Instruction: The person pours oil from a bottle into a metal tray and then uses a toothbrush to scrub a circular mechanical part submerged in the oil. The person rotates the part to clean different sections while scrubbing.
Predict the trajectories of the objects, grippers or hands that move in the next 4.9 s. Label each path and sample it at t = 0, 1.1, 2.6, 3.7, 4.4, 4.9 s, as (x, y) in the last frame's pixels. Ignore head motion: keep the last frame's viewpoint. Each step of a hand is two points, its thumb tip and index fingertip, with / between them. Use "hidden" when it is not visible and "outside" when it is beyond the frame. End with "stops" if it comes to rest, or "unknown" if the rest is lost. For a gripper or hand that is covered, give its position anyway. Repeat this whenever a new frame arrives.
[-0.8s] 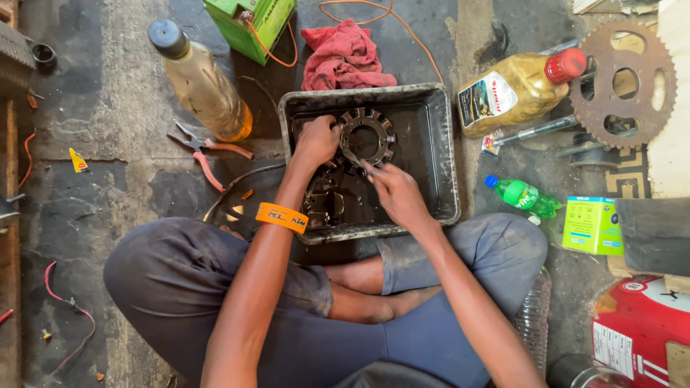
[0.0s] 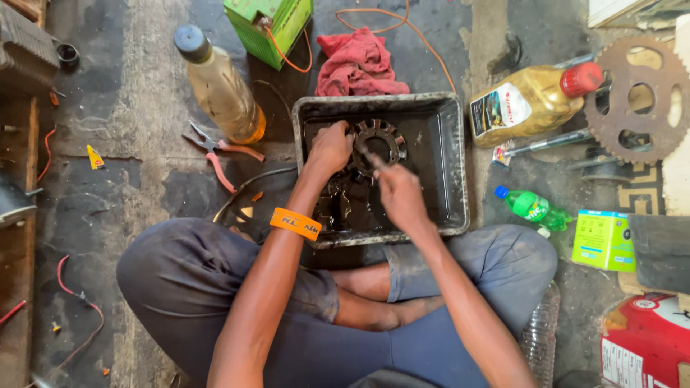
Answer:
round stator coil with cable: (375, 150) (396, 146) (375, 148) (400, 139) (406, 140) (398, 144)
dirty toothbrush: (374, 161) (399, 184) (402, 203) (398, 190) (407, 178) (411, 178)
left hand: (354, 133)/(347, 123) (382, 141)/(393, 125) (367, 147)/(349, 123) (386, 129)/(391, 127) (387, 137)/(393, 131) (387, 135)/(395, 129)
right hand: (386, 168)/(381, 158) (403, 197)/(394, 188) (426, 211)/(414, 191) (396, 202)/(394, 202) (416, 193)/(411, 191) (416, 194)/(408, 180)

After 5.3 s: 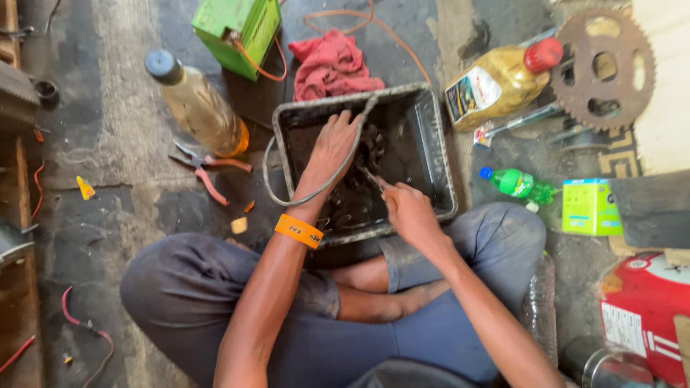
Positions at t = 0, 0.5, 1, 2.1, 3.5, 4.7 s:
round stator coil with cable: (367, 149) (358, 163) (367, 148) (374, 140) (366, 152) (358, 163)
dirty toothbrush: (376, 181) (405, 207) (376, 182) (384, 178) (379, 181) (399, 204)
left hand: (350, 136)/(358, 123) (338, 156)/(324, 136) (354, 141)/(358, 124) (361, 139)/(372, 125) (357, 154)/(348, 121) (341, 156)/(339, 149)
right hand: (389, 196)/(383, 190) (415, 217)/(410, 207) (390, 187)/(380, 178) (394, 191)/(383, 183) (394, 189)/(390, 187) (408, 214)/(407, 209)

